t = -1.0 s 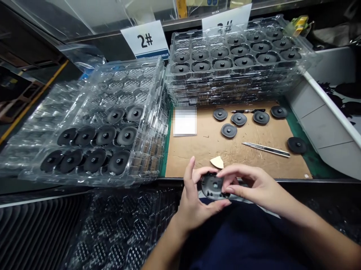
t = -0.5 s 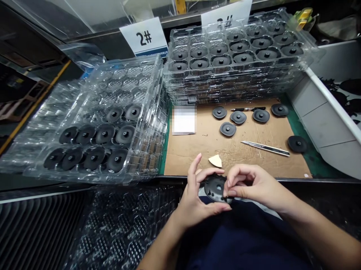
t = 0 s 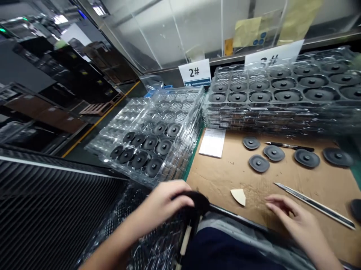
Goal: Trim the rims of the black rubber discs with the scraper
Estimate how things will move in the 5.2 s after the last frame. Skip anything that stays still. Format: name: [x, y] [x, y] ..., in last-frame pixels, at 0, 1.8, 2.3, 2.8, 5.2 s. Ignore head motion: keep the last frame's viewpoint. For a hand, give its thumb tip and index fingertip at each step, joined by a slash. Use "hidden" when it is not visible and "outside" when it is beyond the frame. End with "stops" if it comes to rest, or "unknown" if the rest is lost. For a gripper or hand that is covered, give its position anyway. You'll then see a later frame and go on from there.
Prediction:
black rubber disc: [193, 200] [148, 125] stops
black rubber disc: hidden hidden hidden outside [264, 201]
left hand: [194, 201]/[192, 201] [221, 196]/[227, 186] [216, 202]/[223, 189] [219, 207]/[224, 193] [221, 244]/[226, 231]

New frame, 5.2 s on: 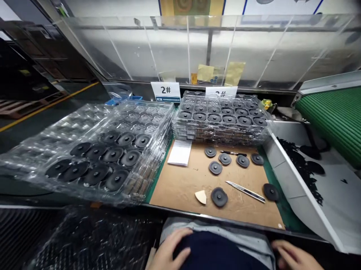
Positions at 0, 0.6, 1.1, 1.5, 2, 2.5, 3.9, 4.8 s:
black rubber disc: [219, 197] [215, 199] [199, 192] [190, 184] [191, 181] [202, 180] hidden [203, 183]
cream wedge-shaped scraper: [201, 197] [201, 197] [201, 197] [201, 197] [209, 182] [197, 173] [210, 174] hidden
left hand: [186, 247]/[191, 233] [149, 247]/[153, 256] [196, 201]/[197, 183] [186, 189]/[187, 180] [188, 184]/[188, 175] [204, 190]/[202, 176] unknown
right hand: [267, 229]/[263, 224] [216, 205]/[217, 191] [198, 211]/[198, 184] [205, 192]/[204, 180] [209, 184]/[204, 180] [207, 185]/[199, 177] [218, 178]/[210, 174] [208, 188]/[199, 185]

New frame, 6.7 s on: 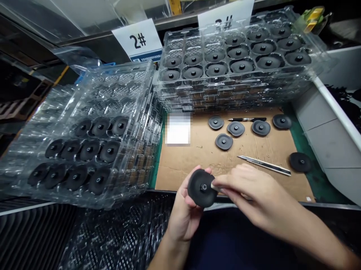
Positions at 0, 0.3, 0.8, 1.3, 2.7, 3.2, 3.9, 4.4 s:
black rubber disc: [202, 187] [200, 186] [204, 185] [204, 188] [203, 199] [200, 193] [188, 184] [190, 188]
cream wedge-shaped scraper: [215, 186] [221, 209] [236, 178] [198, 201] [187, 179] [213, 169] [215, 190] hidden
left hand: [194, 197]/[199, 170] [194, 205]/[194, 168] [199, 204]/[198, 168] [203, 194]/[203, 168] [190, 196]/[205, 184] [185, 196]/[201, 173] [179, 195]/[187, 167] [170, 189]/[191, 171]
right hand: [222, 186]/[210, 182] [227, 199]/[215, 194] [235, 186]/[227, 172] [214, 207]/[198, 199] [203, 182]/[192, 181] [215, 169]/[210, 166] [217, 184]/[209, 182] [210, 170]/[203, 165]

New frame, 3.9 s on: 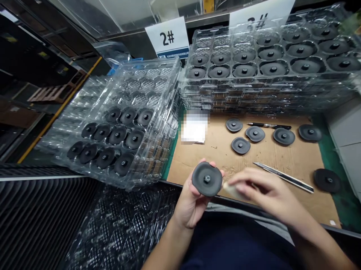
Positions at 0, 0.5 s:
left hand: [199, 187]/[205, 163] [189, 181]/[210, 167]
right hand: [235, 184]/[227, 181] [224, 170]/[217, 165]

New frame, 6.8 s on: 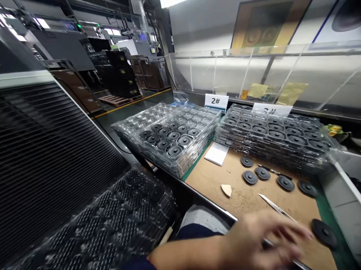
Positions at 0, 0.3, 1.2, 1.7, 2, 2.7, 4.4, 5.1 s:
black rubber disc: hidden [268, 215] [215, 181] [229, 172] [236, 175] [245, 163] [247, 182] [238, 178]
cream wedge-shaped scraper: [226, 190] [226, 190] [228, 179] [239, 190] [242, 155] hidden [250, 157] [253, 195]
left hand: [303, 261]/[308, 232] [286, 246]/[264, 194] [209, 173]/[214, 173] [225, 168]/[226, 167] [235, 172]/[234, 169] [245, 164]/[242, 156] [246, 174]/[249, 177] [232, 170]/[234, 172]

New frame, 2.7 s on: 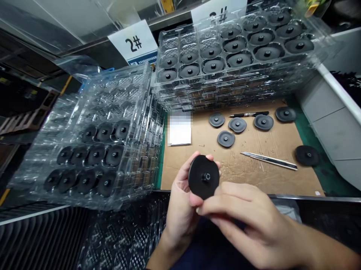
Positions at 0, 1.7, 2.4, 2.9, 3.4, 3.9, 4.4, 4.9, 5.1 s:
black rubber disc: [204, 177] [221, 196] [210, 170] [210, 173] [213, 185] [212, 181] [211, 173] [207, 173] [205, 173]
cream wedge-shaped scraper: hidden [205, 176] [235, 176] [237, 172] [209, 176] [211, 192] [222, 166] [219, 174] [210, 184]
left hand: [203, 194]/[198, 155] [214, 194]/[223, 169] [198, 169]/[205, 158] [198, 174]/[205, 162] [213, 186]/[206, 163] [218, 190]/[206, 163] [210, 182]/[202, 158] [209, 180]/[200, 158] [200, 176]/[199, 158]
right hand: [217, 219]/[202, 218] [226, 177]/[211, 176] [235, 181]/[231, 171] [237, 171]/[233, 170] [216, 182]/[203, 177] [219, 191]/[204, 181] [233, 185]/[220, 175] [229, 187]/[215, 178] [226, 187]/[211, 179]

